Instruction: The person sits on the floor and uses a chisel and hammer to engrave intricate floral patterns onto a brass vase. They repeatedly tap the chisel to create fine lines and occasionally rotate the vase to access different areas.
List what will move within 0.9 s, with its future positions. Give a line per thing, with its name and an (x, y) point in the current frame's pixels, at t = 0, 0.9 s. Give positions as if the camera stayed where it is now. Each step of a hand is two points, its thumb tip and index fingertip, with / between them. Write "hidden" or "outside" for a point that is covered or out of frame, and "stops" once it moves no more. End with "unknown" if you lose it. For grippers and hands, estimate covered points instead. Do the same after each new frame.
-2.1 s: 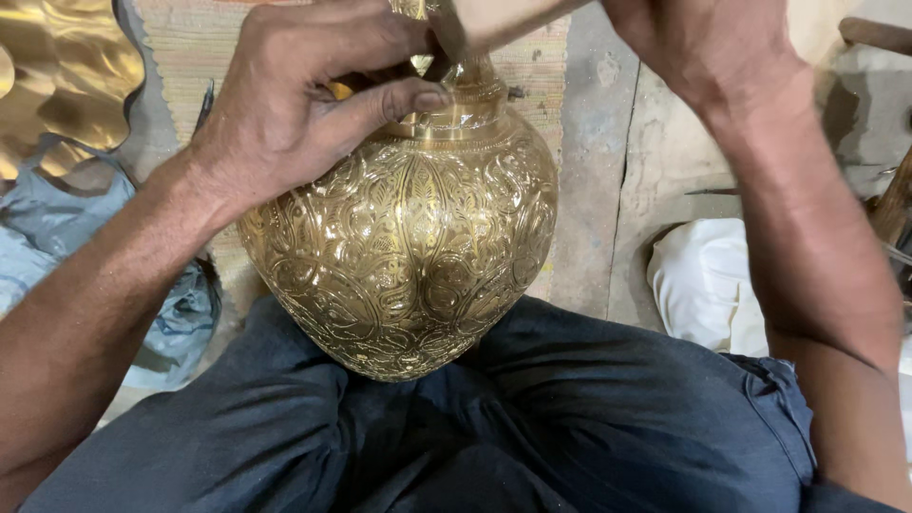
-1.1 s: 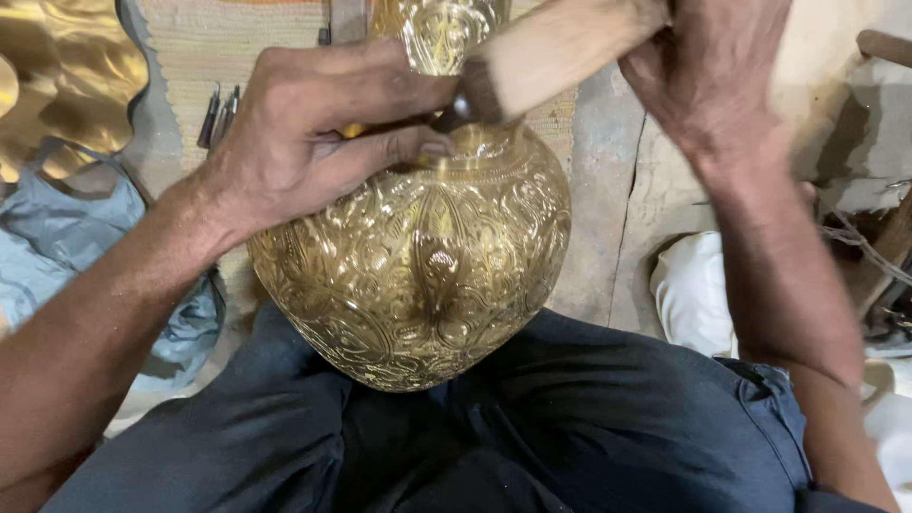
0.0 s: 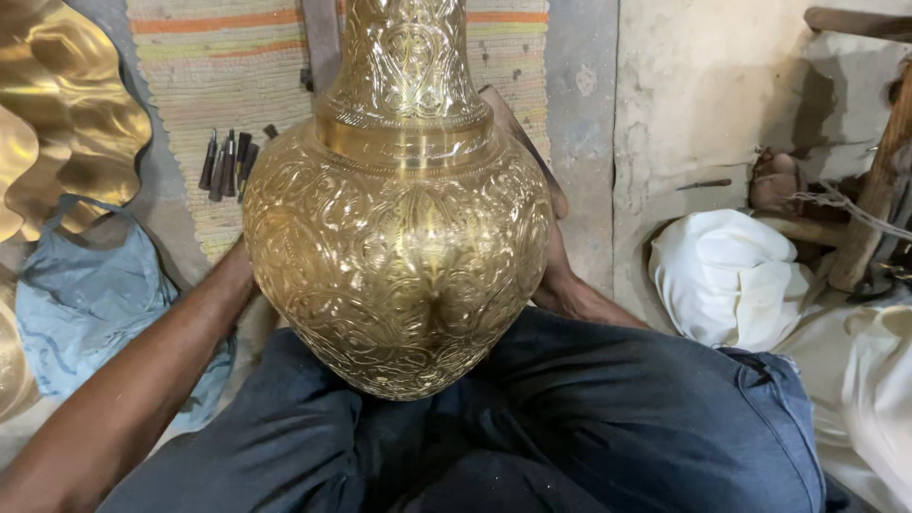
left hand: (311, 147)/(329, 153) (191, 102)/(189, 101)
right hand: (507, 198)/(481, 194) (537, 167)/(538, 139)

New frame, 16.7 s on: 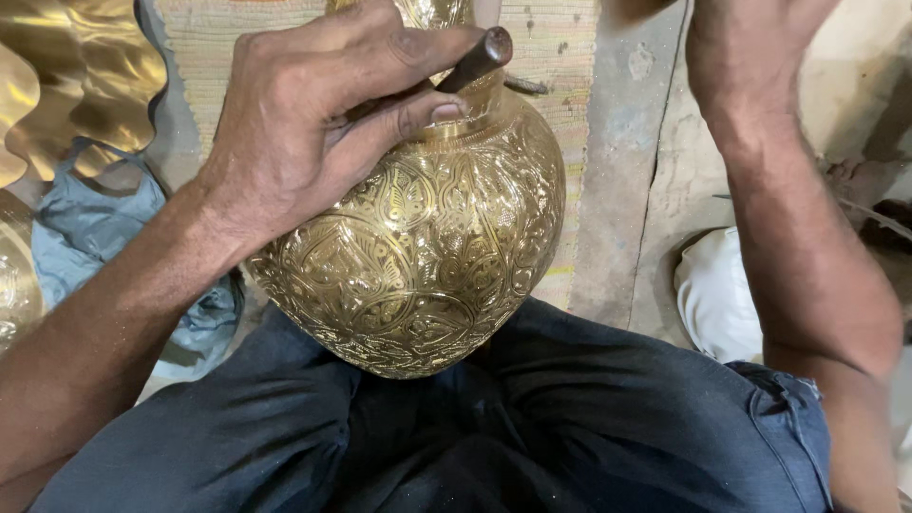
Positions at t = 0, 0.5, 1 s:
left hand: (432, 111)/(450, 48) (442, 112)/(461, 48) outside

